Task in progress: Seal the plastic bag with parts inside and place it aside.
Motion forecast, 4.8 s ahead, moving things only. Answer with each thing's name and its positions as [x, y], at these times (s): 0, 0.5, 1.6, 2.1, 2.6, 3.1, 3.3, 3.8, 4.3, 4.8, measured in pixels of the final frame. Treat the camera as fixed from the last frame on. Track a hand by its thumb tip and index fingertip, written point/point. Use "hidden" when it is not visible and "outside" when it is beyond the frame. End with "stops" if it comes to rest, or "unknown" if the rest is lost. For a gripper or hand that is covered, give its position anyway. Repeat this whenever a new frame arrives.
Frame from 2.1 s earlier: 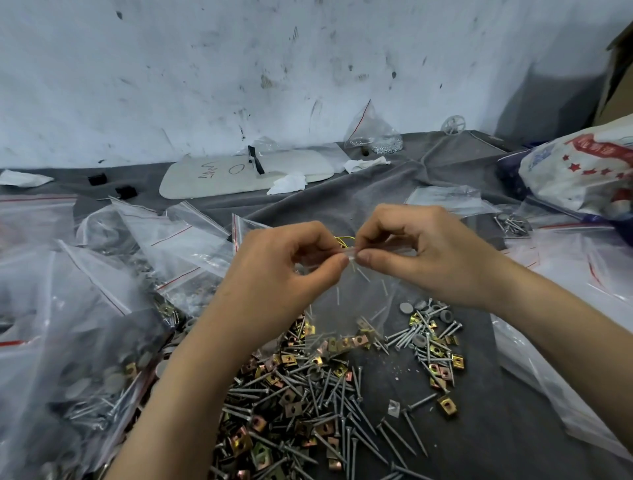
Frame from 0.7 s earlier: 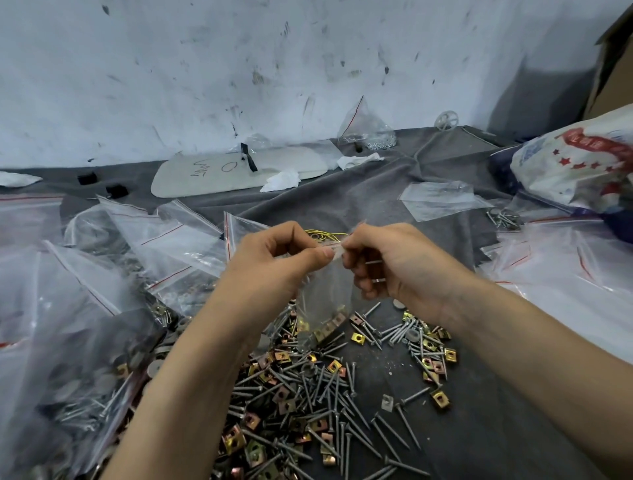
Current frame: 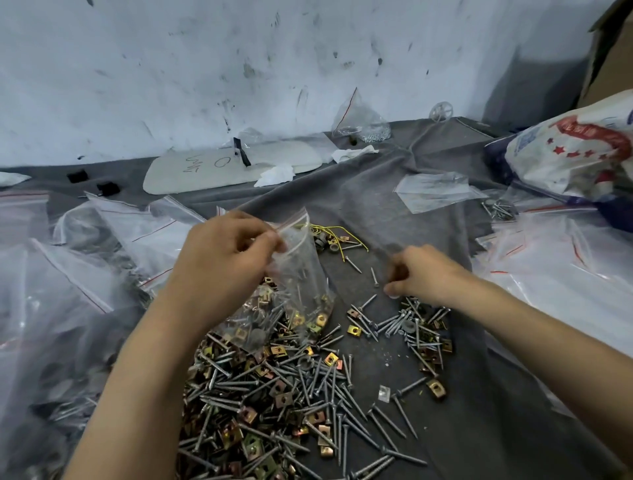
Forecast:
clear zip bag with gray caps: [300, 275] [314, 277] [355, 288] [353, 288] [360, 294] [353, 285] [354, 286] [361, 290] [355, 289] [363, 293]
round gray cap: [384, 250] [375, 209] hidden hidden hidden hidden hidden hidden hidden hidden
left hand: [277, 229]/[292, 249] [322, 254]/[321, 263] [365, 273]/[366, 279] [359, 267]/[359, 275] [364, 274]/[367, 283] [353, 265]/[355, 279] [353, 265]/[355, 279] [357, 268]/[360, 282] [355, 265]/[355, 281] [366, 275]/[364, 287]
right hand: [384, 293]/[390, 288] [369, 219]/[371, 202] [384, 209]/[402, 188] [401, 320]/[395, 318] [393, 219]/[404, 202] [421, 306]/[430, 293] [435, 298]/[429, 289] [410, 208]/[411, 197] [412, 295]/[405, 293] [380, 220]/[406, 203]

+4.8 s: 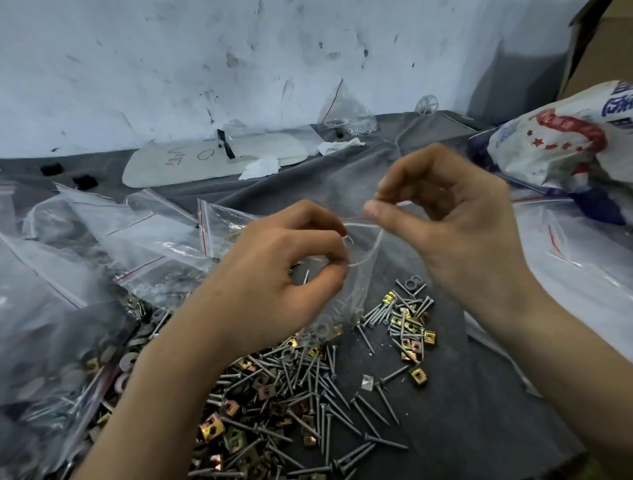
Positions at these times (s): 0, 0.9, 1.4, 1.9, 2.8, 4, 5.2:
clear zip bag with gray caps: [344, 282] [344, 279] [337, 284] [328, 291] [341, 297] [348, 304] [355, 311]
left hand: [347, 263]/[345, 276] [339, 255]/[338, 273] [337, 245]/[337, 249] [310, 249]/[334, 189] [337, 260]/[332, 261] [351, 263]/[290, 276] [349, 256]/[325, 283]
right hand: [360, 208]/[385, 190] [391, 224]/[402, 218] [371, 240]/[374, 230] [370, 258]/[370, 250] [337, 261]/[340, 253] [363, 253]/[419, 264] [384, 262]/[411, 286]

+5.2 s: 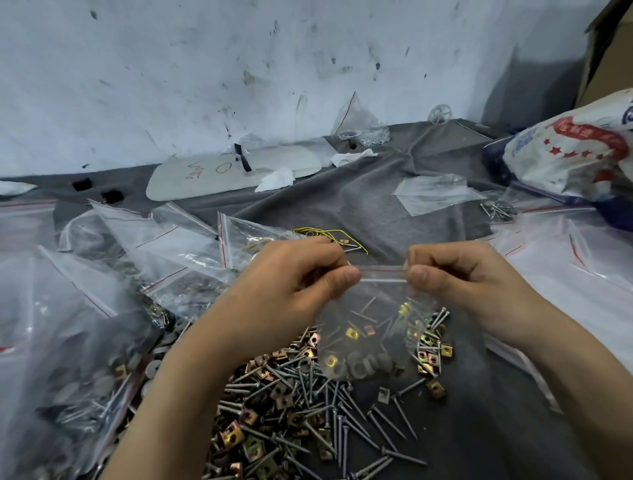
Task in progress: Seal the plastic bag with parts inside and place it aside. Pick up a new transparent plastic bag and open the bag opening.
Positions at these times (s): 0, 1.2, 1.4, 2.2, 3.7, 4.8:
clear zip bag with gray caps: [371, 323] [174, 243] stops
clear zip bag with red stripe: hidden hidden hidden [414, 260] [381, 350] [389, 315]
left hand: [364, 270]/[341, 296] [310, 238]/[331, 209] [315, 248]/[340, 230] [383, 240]/[382, 191] [372, 297]/[360, 307] [377, 300]/[381, 299]
right hand: [399, 276]/[427, 299] [489, 252]/[499, 249] [486, 256]/[487, 252] [453, 243]/[449, 231] [401, 262]/[402, 290] [410, 236]/[395, 229]

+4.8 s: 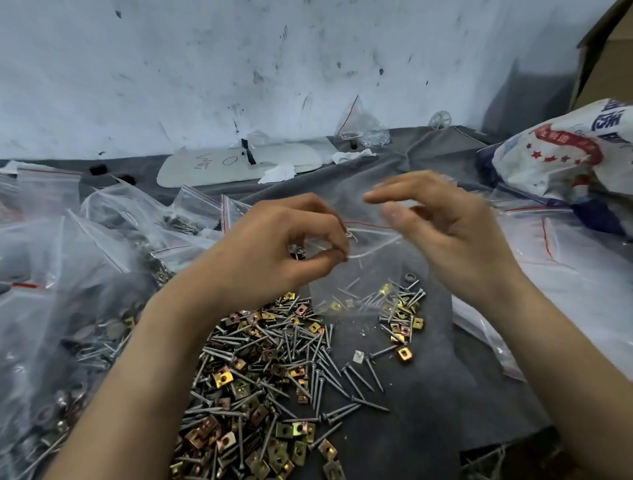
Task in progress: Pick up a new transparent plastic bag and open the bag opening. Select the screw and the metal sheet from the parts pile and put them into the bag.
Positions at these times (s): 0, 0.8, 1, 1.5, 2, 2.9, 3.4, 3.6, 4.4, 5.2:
clear zip bag with red stripe: [356, 271] [345, 261] [359, 268] [346, 265] [346, 266] [349, 267] [346, 268] [345, 269] [344, 272] [353, 275]
left hand: [346, 257]/[351, 259] [338, 239]/[344, 245] [348, 247]/[353, 252] [340, 239]/[344, 245] [338, 238]/[344, 243] [342, 240]/[348, 245] [339, 240]/[349, 244] [339, 241]/[349, 245] [340, 241]/[349, 246] [352, 245]/[354, 251]
right hand: [376, 207]/[364, 200] [388, 280]/[386, 279] [414, 181]/[418, 169] [384, 250]/[372, 250] [391, 302]/[387, 293] [379, 286]/[370, 284] [379, 301]/[363, 289] [380, 307]/[369, 291] [385, 301]/[387, 302] [370, 204]/[376, 202]

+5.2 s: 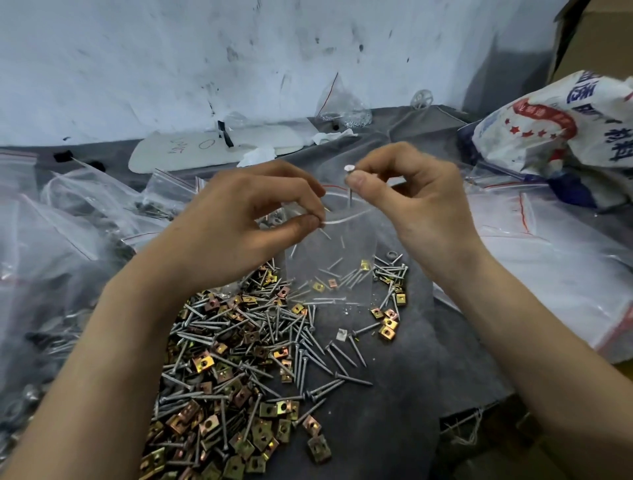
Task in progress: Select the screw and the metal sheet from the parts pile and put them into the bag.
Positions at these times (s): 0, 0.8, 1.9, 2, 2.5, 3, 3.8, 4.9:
left hand: [327, 219]/[331, 225] [321, 217]/[332, 223] [322, 223]/[331, 227] [321, 222]/[329, 226] [320, 220]/[328, 225] [327, 231]/[333, 235] [317, 218]/[322, 221] [316, 226]/[323, 229]
right hand: [346, 177]/[351, 175] [372, 274]/[370, 271] [373, 207]/[358, 195] [365, 253]/[351, 250] [354, 234]/[352, 226] [355, 175]/[355, 154] [373, 319]/[373, 308] [394, 313]/[381, 309]

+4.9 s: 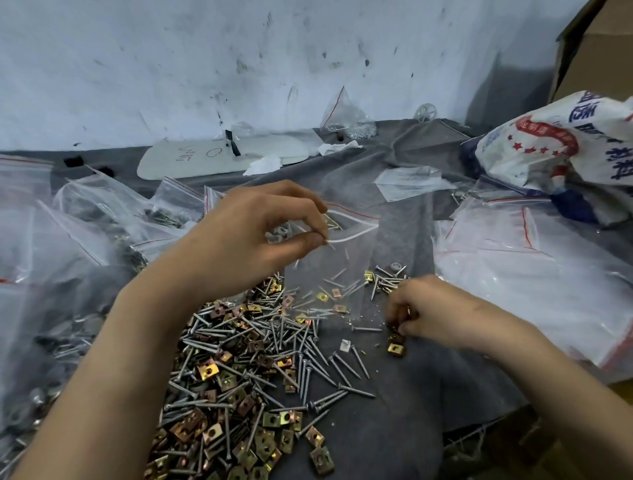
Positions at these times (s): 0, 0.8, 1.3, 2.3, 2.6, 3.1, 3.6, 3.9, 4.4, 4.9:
clear zip bag with red stripe: [330, 263] [336, 272] [329, 265] [339, 274] [338, 276] [327, 265] [305, 248] [305, 251] [300, 241] [284, 234]
square brass metal clip: hidden [360, 215] [341, 311] [351, 318] [348, 319] [341, 308] [321, 290] [320, 292] [316, 284] [302, 276]
left hand: [325, 238]/[330, 241] [334, 247]/[343, 251] [330, 239]/[330, 241] [337, 248]/[343, 253] [339, 251]/[343, 253] [322, 237]/[327, 240] [296, 220]/[304, 221] [299, 223]/[308, 226] [294, 214]/[300, 214] [277, 205]/[285, 206]
right hand: [397, 325]/[385, 320] [351, 226]/[345, 212] [379, 319]/[381, 315] [380, 211]/[384, 202] [372, 222]/[372, 218] [369, 303]/[367, 299] [336, 294]/[335, 288] [345, 243]/[343, 243] [367, 186]/[354, 174] [320, 301]/[321, 294]

